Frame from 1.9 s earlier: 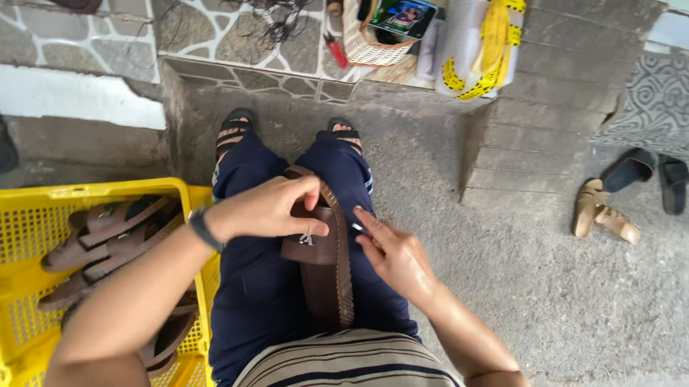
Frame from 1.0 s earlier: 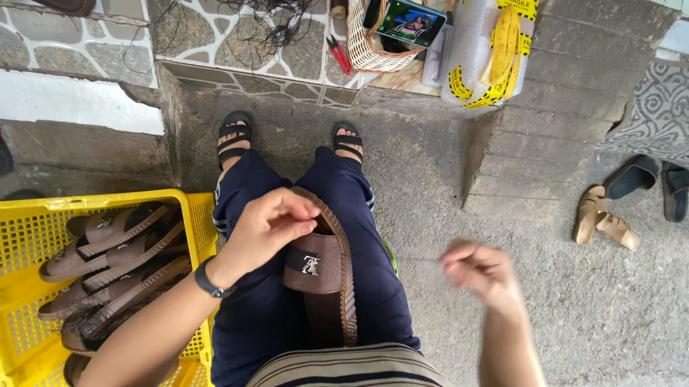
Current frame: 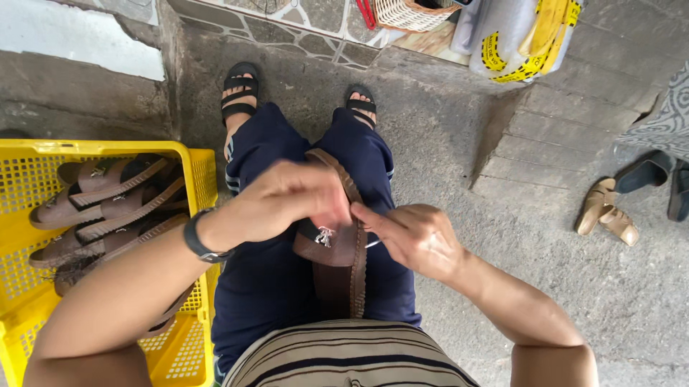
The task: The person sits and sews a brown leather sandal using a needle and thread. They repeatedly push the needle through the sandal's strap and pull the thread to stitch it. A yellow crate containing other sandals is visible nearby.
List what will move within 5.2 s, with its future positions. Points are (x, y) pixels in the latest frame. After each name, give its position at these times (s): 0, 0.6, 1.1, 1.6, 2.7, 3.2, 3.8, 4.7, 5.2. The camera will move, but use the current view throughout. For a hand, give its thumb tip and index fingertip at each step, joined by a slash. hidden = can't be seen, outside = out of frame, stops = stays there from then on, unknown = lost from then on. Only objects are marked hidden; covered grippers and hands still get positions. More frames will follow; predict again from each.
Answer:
brown leather sandal: (335, 236) (340, 236) (347, 255) (338, 251) (339, 247) (334, 235) (328, 238) (341, 235) (335, 237)
sewing needle with handle: (374, 243) (373, 226) (373, 245) (375, 253) (423, 248) (407, 250) (388, 253) (363, 222) (369, 228)
left hand: (325, 183)/(333, 210) (350, 276)/(346, 198) (381, 295)/(359, 230) (318, 231)/(315, 238) (323, 213)/(346, 214) (311, 197)/(328, 198) (306, 205)/(300, 218) (366, 277)/(348, 204) (319, 204)/(321, 213)
right hand: (380, 220)/(360, 204) (398, 231)/(369, 220) (383, 255)/(370, 240) (379, 272)/(376, 245) (455, 264)/(413, 245) (396, 267)/(390, 266) (373, 233)/(368, 216) (387, 234)/(369, 223) (369, 242)/(370, 222)

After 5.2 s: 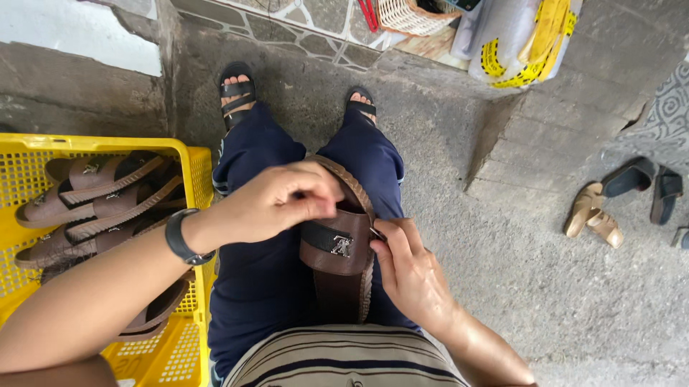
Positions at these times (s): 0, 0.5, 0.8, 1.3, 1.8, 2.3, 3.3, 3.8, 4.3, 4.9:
sewing needle with handle: (376, 232) (377, 233) (377, 233) (398, 229) (378, 237) (377, 235) (376, 230) stops
thin dark thread: hidden hidden hidden (381, 227) (340, 216) (287, 201) hidden hidden hidden hidden
left hand: (330, 207)/(331, 216) (343, 208)/(338, 193) (339, 208)/(338, 194) (336, 216)/(346, 211) (328, 211)/(346, 212) (209, 175)/(216, 163) (348, 292)/(349, 212) (366, 285)/(356, 211) (343, 225)/(351, 223) (333, 216)/(341, 209)
right hand: (376, 246)/(377, 226) (374, 245)/(377, 231) (376, 246)/(379, 231) (428, 253)/(397, 224) (380, 246)/(376, 229) (554, 201)/(562, 174) (403, 237)/(375, 225) (376, 231)/(370, 223) (376, 246)/(377, 219) (376, 244)/(375, 220)

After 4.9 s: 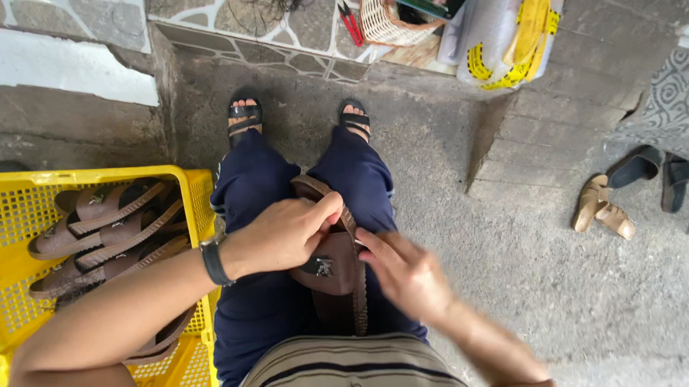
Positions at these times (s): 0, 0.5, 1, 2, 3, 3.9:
sewing needle with handle: (361, 243) (359, 281) (364, 267) (372, 241) (365, 240) hidden
left hand: (322, 231)/(329, 224) (311, 222)/(338, 219) (214, 211)/(242, 205) (248, 200)/(240, 168) (326, 243)/(334, 247) (322, 226)/(340, 217)
right hand: (366, 257)/(363, 233) (378, 295)/(359, 287) (448, 253)/(440, 250) (380, 253)/(360, 228) (364, 254)/(365, 232) (375, 301)/(359, 294)

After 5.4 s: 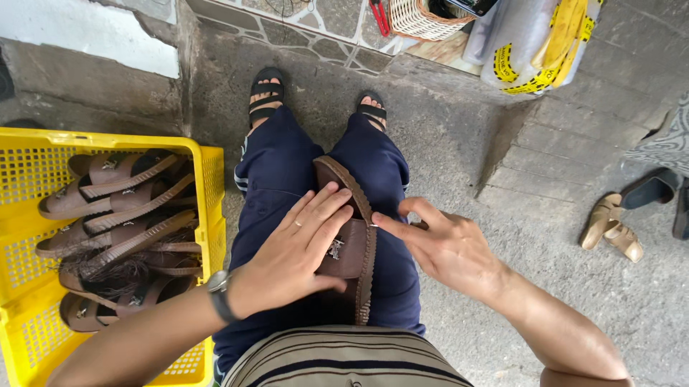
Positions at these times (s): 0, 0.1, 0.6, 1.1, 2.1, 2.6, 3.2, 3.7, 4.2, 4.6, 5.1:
sewing needle with handle: (378, 225) (377, 224) (376, 227) (377, 228) (374, 234) (468, 201) (382, 228) (370, 220) (366, 220) (370, 223) (419, 225)
thin dark thread: hidden hidden hidden hidden hidden (286, 194) (319, 195) (326, 202) (332, 207) (361, 214) (394, 222)
left hand: (344, 295)/(350, 212) (361, 283)/(354, 212) (331, 270)/(345, 201) (346, 202)/(357, 208) (314, 206)/(338, 207) (212, 170)/(234, 147) (290, 134)/(282, 167) (351, 280)/(347, 194) (323, 214)/(323, 210) (349, 206)/(355, 209) (316, 207)/(349, 198)
right hand: (404, 231)/(376, 217) (407, 229)/(378, 215) (376, 238)/(375, 219) (380, 242)/(382, 216) (384, 238)/(375, 230) (463, 205)/(456, 182) (379, 207)/(354, 197) (401, 228)/(371, 219) (368, 234)/(370, 219) (371, 235)/(373, 218) (464, 245)/(415, 223)

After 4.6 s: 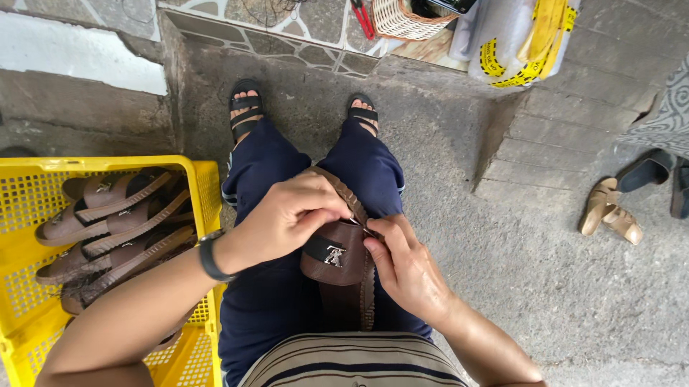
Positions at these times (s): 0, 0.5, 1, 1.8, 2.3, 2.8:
sewing needle with handle: (366, 229) (415, 228) (401, 234) (377, 244) (368, 223) (361, 225)
thin dark thread: (356, 222) (390, 227) (366, 223) (321, 215) hidden hidden
left hand: (343, 215)/(350, 218) (312, 217)/(344, 206) (300, 223)/(326, 209) (303, 194)/(314, 214) (348, 279)/(340, 207) (327, 237)/(332, 203)
right hand: (369, 241)/(369, 224) (461, 245)/(411, 227) (393, 240)/(391, 241) (382, 217)/(350, 214) (402, 221)/(367, 216) (373, 234)/(369, 218)

